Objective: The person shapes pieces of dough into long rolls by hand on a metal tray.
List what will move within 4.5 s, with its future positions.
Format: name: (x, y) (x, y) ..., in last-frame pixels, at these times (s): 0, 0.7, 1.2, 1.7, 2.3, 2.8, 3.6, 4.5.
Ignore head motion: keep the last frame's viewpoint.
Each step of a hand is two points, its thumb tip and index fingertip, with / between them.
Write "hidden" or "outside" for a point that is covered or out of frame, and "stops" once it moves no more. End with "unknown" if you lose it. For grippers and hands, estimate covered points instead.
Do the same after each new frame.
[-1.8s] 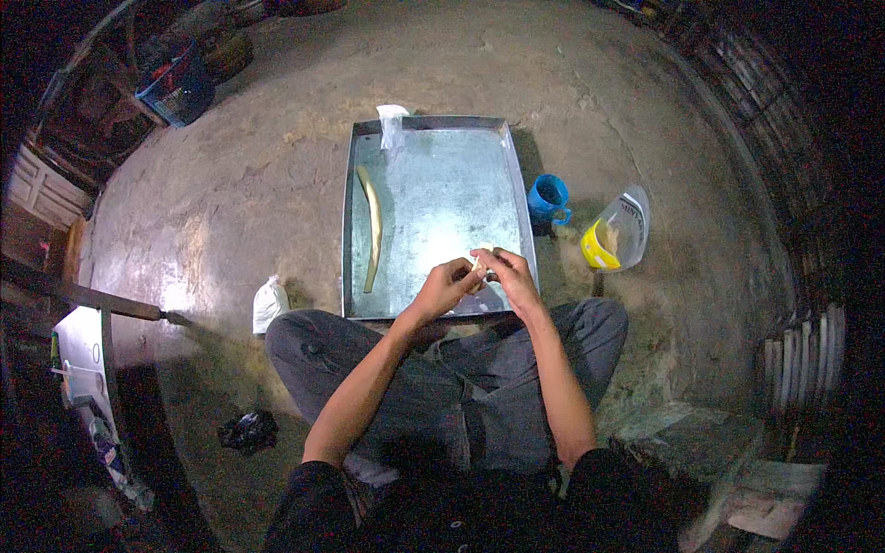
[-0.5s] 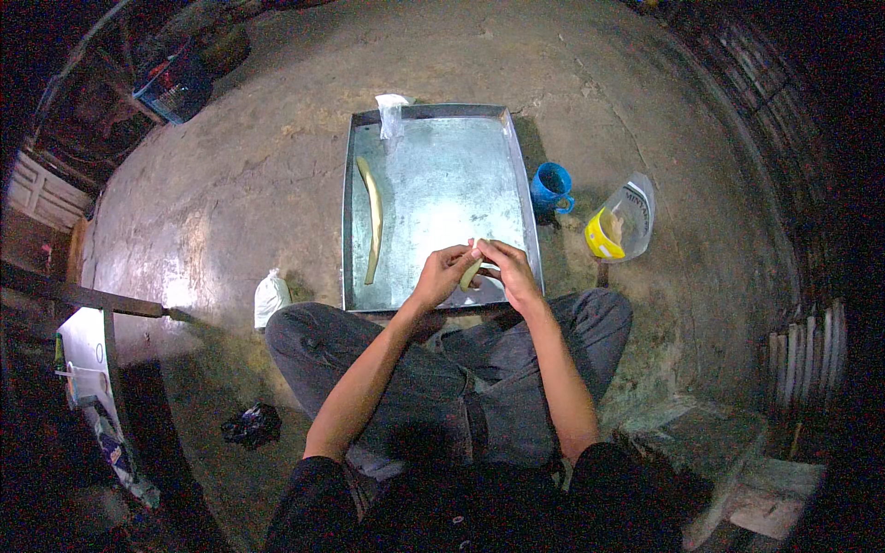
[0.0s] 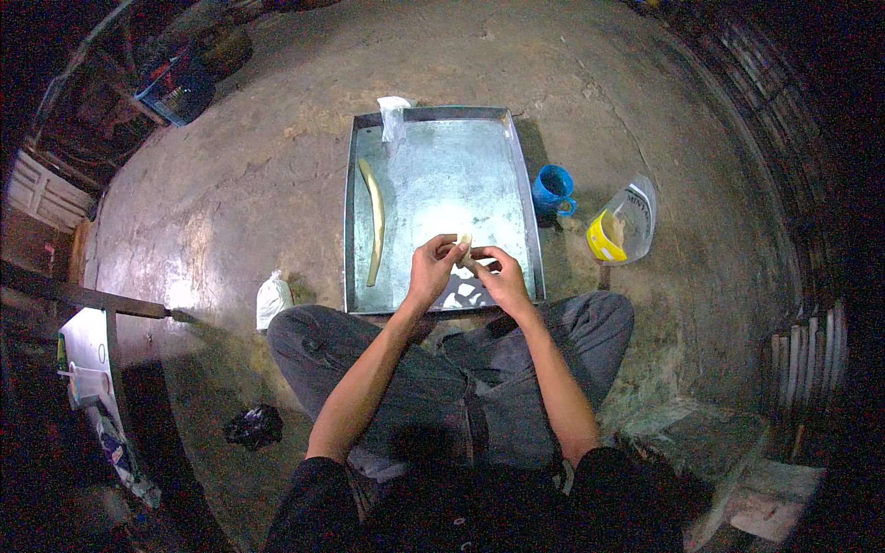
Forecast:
right hand: (469, 262)/(471, 252) (459, 269)/(460, 270) (455, 270)/(460, 264) (460, 263)/(464, 258) (469, 252)/(467, 250) (467, 254)/(473, 241) (471, 257)/(465, 254) (480, 245)/(470, 247)

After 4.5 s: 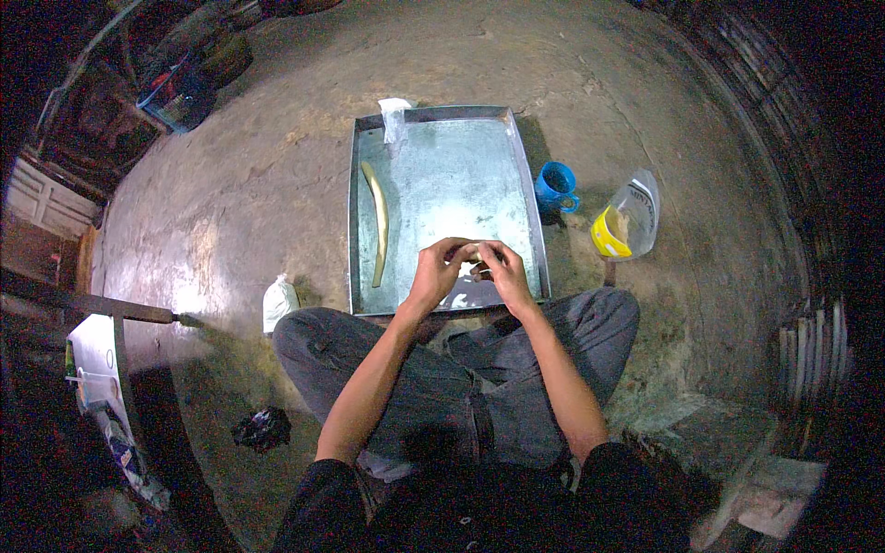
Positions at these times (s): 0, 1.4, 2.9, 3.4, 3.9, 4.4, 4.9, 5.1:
right hand: (484, 244)/(474, 247) (481, 252)/(481, 241) (477, 251)/(477, 239) (488, 245)/(478, 233) (473, 258)/(472, 240) (474, 258)/(478, 240) (483, 262)/(482, 241) (481, 263)/(481, 239)

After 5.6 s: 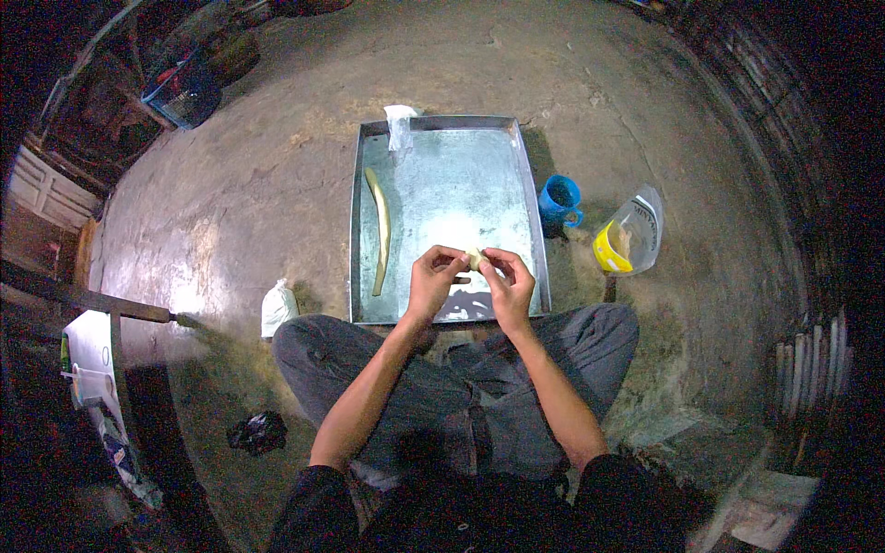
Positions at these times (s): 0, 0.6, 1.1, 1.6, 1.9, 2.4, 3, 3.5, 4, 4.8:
left hand: (465, 255)/(462, 255) (473, 273)/(467, 260) (462, 249)/(465, 246) (454, 241)/(466, 211) (458, 258)/(463, 223) (444, 260)/(454, 221) (383, 246)/(423, 218) (414, 241)/(454, 224) (408, 248)/(484, 233) (391, 261)/(477, 238)
right hand: (483, 265)/(490, 249) (488, 260)/(488, 249) (487, 261)/(489, 249) (462, 239)/(463, 209) (475, 235)/(473, 210) (479, 188)/(476, 185) (385, 267)/(415, 222) (409, 260)/(429, 220) (368, 328)/(375, 241) (360, 306)/(387, 217)

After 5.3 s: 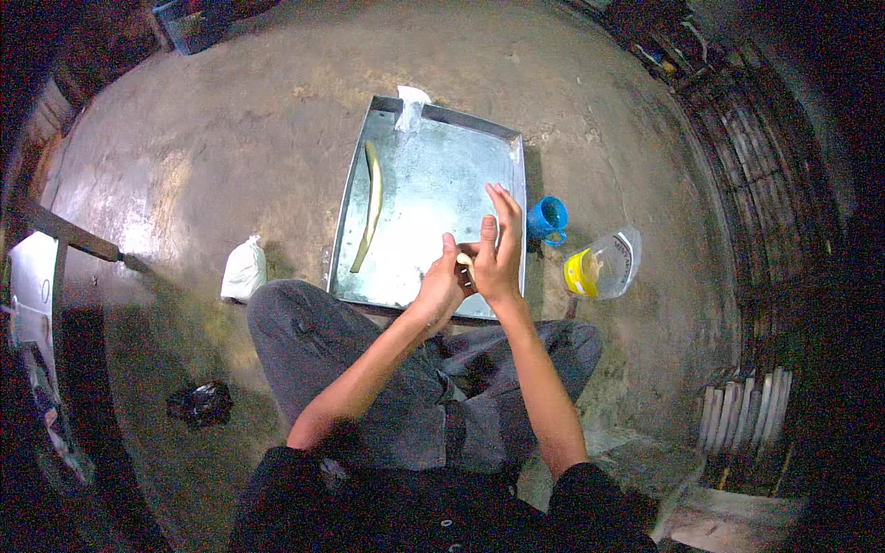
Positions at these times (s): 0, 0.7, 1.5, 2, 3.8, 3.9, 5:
small pale dough piece: (466, 265) (459, 262) (465, 264) (454, 250) (448, 255) stops
left hand: (441, 232)/(484, 250) (457, 235)/(479, 231) (471, 263)/(462, 266) (414, 203)/(398, 192) (407, 205)/(404, 179) (416, 220)/(411, 190) (457, 272)/(416, 220)
right hand: (486, 218)/(493, 189) (460, 281)/(473, 259) (482, 271)/(479, 263) (455, 268)/(455, 261) (456, 223)/(453, 200) (454, 223)/(451, 199) (427, 209)/(436, 186)

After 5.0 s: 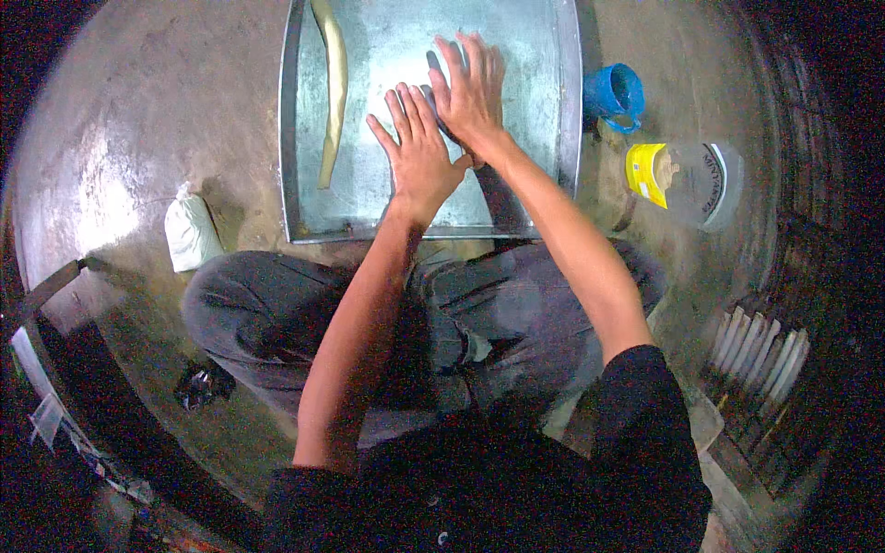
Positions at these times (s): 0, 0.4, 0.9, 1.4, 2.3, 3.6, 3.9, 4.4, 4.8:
small pale dough piece: (472, 141) (472, 125) (472, 122) (471, 122) (472, 134) (479, 124) (469, 139) stops
left hand: (483, 157)/(416, 89) (486, 159)/(411, 92) (486, 160)/(413, 92) (488, 161)/(414, 92) (481, 164)/(458, 117) (474, 143)/(463, 100) (463, 119)/(487, 89) (422, 104)/(432, 61) (402, 140)/(400, 105)
right hand: (432, 70)/(443, 36) (425, 42)/(445, 4) (435, 23)/outside (426, 23)/(428, 1) (436, 49)/(441, 16) (483, 22)/outside (502, 74)/(507, 41) (428, 113)/(417, 81) (459, 83)/(453, 52)

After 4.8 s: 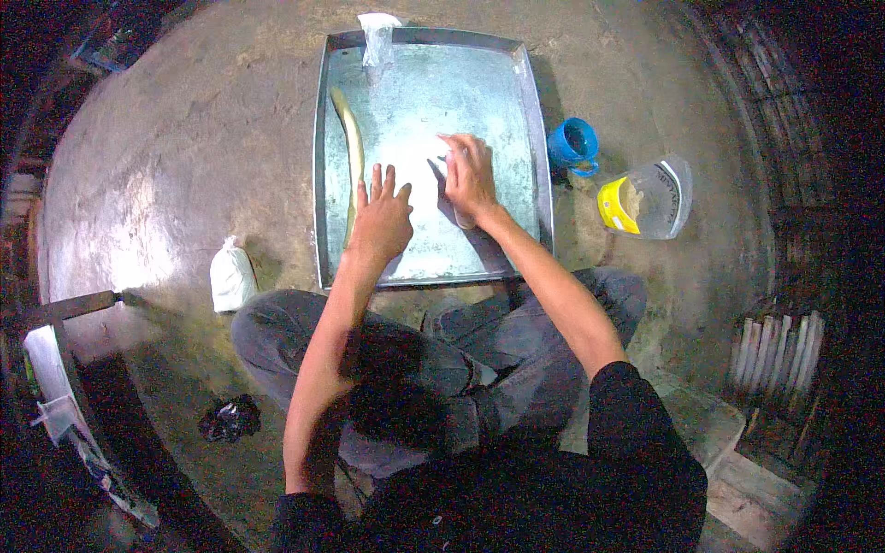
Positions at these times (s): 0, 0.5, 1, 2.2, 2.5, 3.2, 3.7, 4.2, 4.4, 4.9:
left hand: (405, 211)/(401, 184) (460, 258)/(468, 225) (472, 262)/(475, 229) (484, 271)/(482, 230) (483, 270)/(485, 230) (478, 252)/(480, 226) (453, 229)/(458, 197) (437, 186)/(446, 152) (445, 186)/(457, 152) (439, 192)/(442, 158)
right hand: (445, 161)/(437, 135) (464, 140)/(462, 116) (428, 146)/(416, 122) (421, 128)/(418, 108) (434, 118)/(434, 101) (463, 109)/(464, 98) (468, 166)/(460, 154) (484, 181)/(461, 158) (477, 188)/(457, 163) (475, 191)/(465, 152)

